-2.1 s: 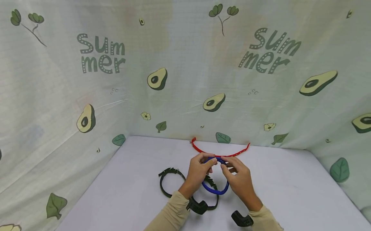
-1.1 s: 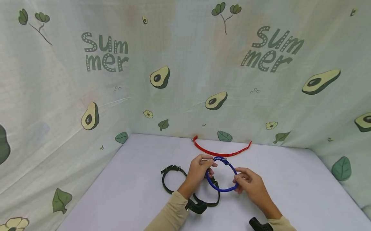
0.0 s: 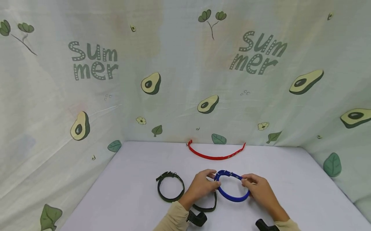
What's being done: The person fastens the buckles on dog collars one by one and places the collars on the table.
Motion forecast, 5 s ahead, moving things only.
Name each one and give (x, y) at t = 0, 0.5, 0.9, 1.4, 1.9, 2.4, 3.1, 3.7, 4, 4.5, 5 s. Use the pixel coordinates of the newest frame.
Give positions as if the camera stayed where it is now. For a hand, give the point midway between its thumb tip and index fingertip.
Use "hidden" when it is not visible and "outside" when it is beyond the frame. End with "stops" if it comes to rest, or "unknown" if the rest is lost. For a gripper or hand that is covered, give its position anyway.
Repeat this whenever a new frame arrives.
blue dog collar: (233, 186) (235, 188) (236, 191) (238, 193) stops
left hand: (221, 181) (224, 186) (226, 192) (228, 193) (229, 192) (229, 191) (223, 183) (209, 175) (204, 170) (199, 162) (198, 156)
right hand: (244, 182) (246, 184) (247, 187) (248, 187) (248, 186) (249, 186) (253, 182) (249, 175) (245, 168) (240, 158) (237, 154)

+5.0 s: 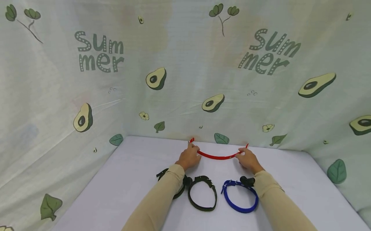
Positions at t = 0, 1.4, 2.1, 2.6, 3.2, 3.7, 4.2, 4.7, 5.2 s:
red dog collar: (219, 157) (219, 158) (220, 158) (220, 159) (220, 165) (220, 172) (220, 179) (220, 185) (221, 187)
left hand: (201, 155) (199, 157) (198, 156) (197, 156) (198, 156) (194, 150) (189, 151) (196, 150) (196, 152)
right hand: (240, 155) (239, 161) (242, 156) (245, 157) (249, 160) (249, 159) (249, 164) stops

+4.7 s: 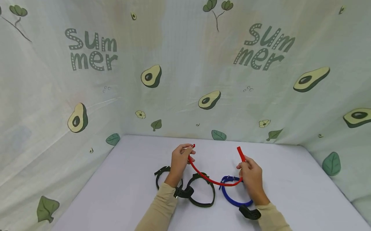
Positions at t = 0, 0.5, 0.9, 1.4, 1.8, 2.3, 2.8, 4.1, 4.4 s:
left hand: (193, 147) (193, 149) (198, 151) (199, 149) (199, 146) (198, 147) (205, 150) (214, 154) (216, 157)
right hand: (245, 161) (247, 160) (246, 159) (245, 159) (245, 158) (237, 158) (230, 160) (223, 165) (224, 165)

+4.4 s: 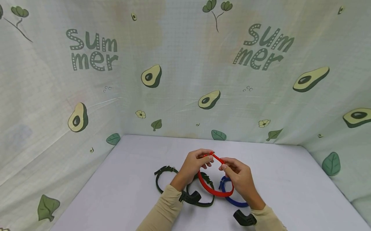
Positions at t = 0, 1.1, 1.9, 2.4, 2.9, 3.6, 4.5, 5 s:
red dog collar: (216, 176) (222, 176) (222, 174) (224, 179) (224, 178) (221, 175) stops
left hand: (215, 157) (221, 159) (217, 153) (227, 165) (227, 163) stops
right hand: (223, 165) (222, 163) (227, 166) (230, 162) (234, 159) (235, 155) (234, 160) (235, 161)

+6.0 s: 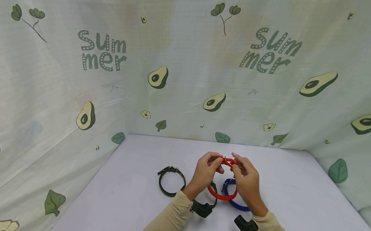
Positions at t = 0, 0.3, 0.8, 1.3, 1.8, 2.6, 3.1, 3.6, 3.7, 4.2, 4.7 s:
left hand: (225, 161) (225, 161) (225, 160) (220, 158) (217, 155) (220, 156) (231, 167) (231, 167) (231, 167) stops
right hand: (236, 161) (231, 162) (229, 164) (229, 165) (230, 165) (234, 166) (234, 165) (235, 164) (236, 164) (234, 163) (231, 163)

